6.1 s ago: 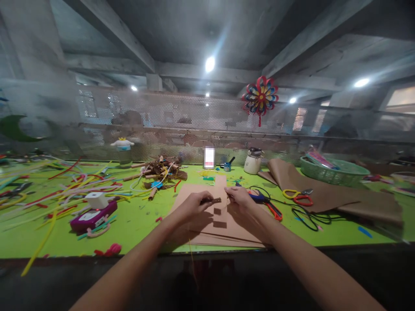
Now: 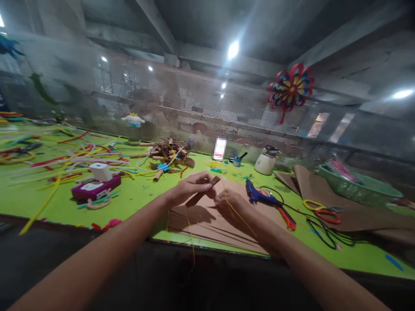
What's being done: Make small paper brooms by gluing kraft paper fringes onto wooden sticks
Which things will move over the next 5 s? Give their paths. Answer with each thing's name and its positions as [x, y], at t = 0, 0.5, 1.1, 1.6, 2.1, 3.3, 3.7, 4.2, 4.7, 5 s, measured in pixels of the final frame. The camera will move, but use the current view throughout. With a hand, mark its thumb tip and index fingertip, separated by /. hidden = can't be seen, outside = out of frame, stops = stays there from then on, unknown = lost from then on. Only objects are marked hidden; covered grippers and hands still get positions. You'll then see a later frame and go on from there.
brown stick with yellow string: [203, 191] [212, 201] [218, 203] [220, 210] [221, 203] [229, 206] [220, 213] [215, 220] stops
flat kraft paper sheet: [222, 204] [222, 204] [222, 204] [222, 204] [222, 204] [229, 199] [227, 199] [227, 202] stops
left hand: [214, 188]/[214, 188] [222, 201]/[220, 201] [221, 205]/[217, 208] [221, 212]/[218, 215] [222, 205]/[220, 208] [227, 211]/[228, 211] [219, 215]/[218, 216] [213, 222]/[216, 223] stops

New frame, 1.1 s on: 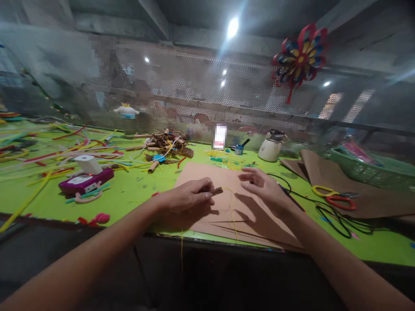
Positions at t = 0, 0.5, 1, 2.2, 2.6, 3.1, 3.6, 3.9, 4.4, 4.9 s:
brown stick with yellow string: [211, 193] [215, 200] [216, 193] [225, 196] [215, 203] [209, 211] stops
flat kraft paper sheet: [227, 197] [227, 197] [227, 197] [226, 188] [224, 188] [224, 191] stops
left hand: [215, 195]/[211, 198] [215, 202]/[213, 206] [216, 195]/[215, 199] [222, 201]/[224, 201] [214, 206]/[214, 207] [207, 213]/[211, 214] stops
right hand: [241, 187]/[238, 174] [273, 201]/[261, 193] [251, 189]/[245, 191] [254, 223]/[253, 227] [246, 226]/[242, 231] [240, 229]/[238, 234] [240, 225]/[240, 231] [228, 221]/[236, 225] [235, 218]/[241, 221] [280, 210]/[279, 210]

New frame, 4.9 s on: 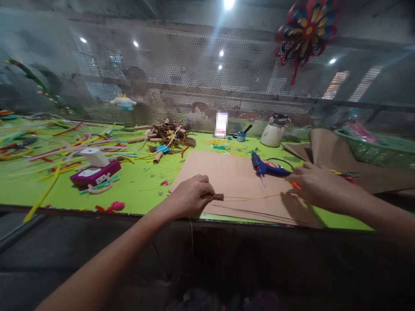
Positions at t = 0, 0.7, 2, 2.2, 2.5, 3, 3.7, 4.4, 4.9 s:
right hand: [284, 190]/[283, 190] [241, 213]/[243, 216] [234, 205]/[239, 210] [236, 203]/[238, 206] [236, 201]/[238, 205] [226, 202]/[230, 206] [227, 202]/[232, 206] [227, 202]/[224, 196] [225, 203]/[225, 204]

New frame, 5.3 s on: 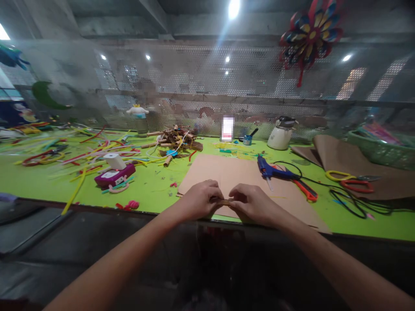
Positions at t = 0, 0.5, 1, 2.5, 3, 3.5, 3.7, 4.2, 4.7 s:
left hand: [224, 202]/[223, 204] [222, 199]/[224, 203] [220, 196]/[222, 200] [223, 197]/[222, 201] [223, 198]/[223, 201] [222, 198]/[223, 201] [224, 198]/[222, 201] [226, 196]/[223, 200] [225, 193]/[225, 197]
right hand: [230, 202]/[231, 199] [238, 204]/[235, 208] [242, 200]/[239, 206] [257, 206]/[252, 200] [263, 202]/[262, 207] [259, 200]/[270, 208] [263, 201]/[276, 210] [247, 200]/[246, 206] [251, 197]/[252, 203]

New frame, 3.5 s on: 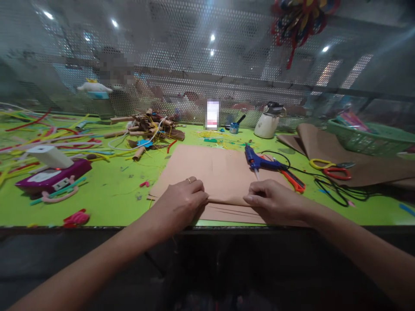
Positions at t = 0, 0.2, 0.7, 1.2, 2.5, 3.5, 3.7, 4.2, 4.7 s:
left hand: [205, 200]/[205, 203] [207, 200]/[205, 202] [208, 198]/[206, 201] [208, 194]/[208, 197] [211, 196]/[207, 201] [212, 195]/[214, 195] [213, 196]/[212, 199] [217, 195]/[212, 200] [217, 194]/[214, 198]
right hand: [247, 198]/[258, 207] [251, 198]/[265, 208] [233, 201]/[232, 207] [238, 197]/[239, 203] [238, 198]/[232, 201] [232, 194]/[230, 200] [232, 194]/[231, 202] [245, 199]/[235, 196] [245, 195]/[239, 196]

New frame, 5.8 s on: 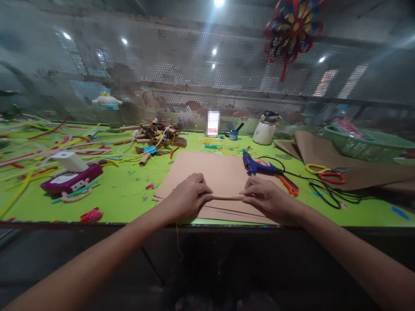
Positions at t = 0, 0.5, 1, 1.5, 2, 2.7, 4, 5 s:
left hand: [213, 196]/[213, 195] [213, 196]/[212, 196] [212, 194]/[205, 201] [209, 195]/[206, 199] [212, 191]/[211, 193] [213, 192]/[206, 197] [206, 183]/[201, 193] [208, 183]/[202, 188]
right hand: [243, 199]/[242, 201] [248, 200]/[239, 199] [249, 199]/[248, 205] [247, 190]/[247, 194] [247, 190]/[243, 193] [245, 192]/[244, 198] [243, 182]/[241, 188] [243, 185]/[245, 192]

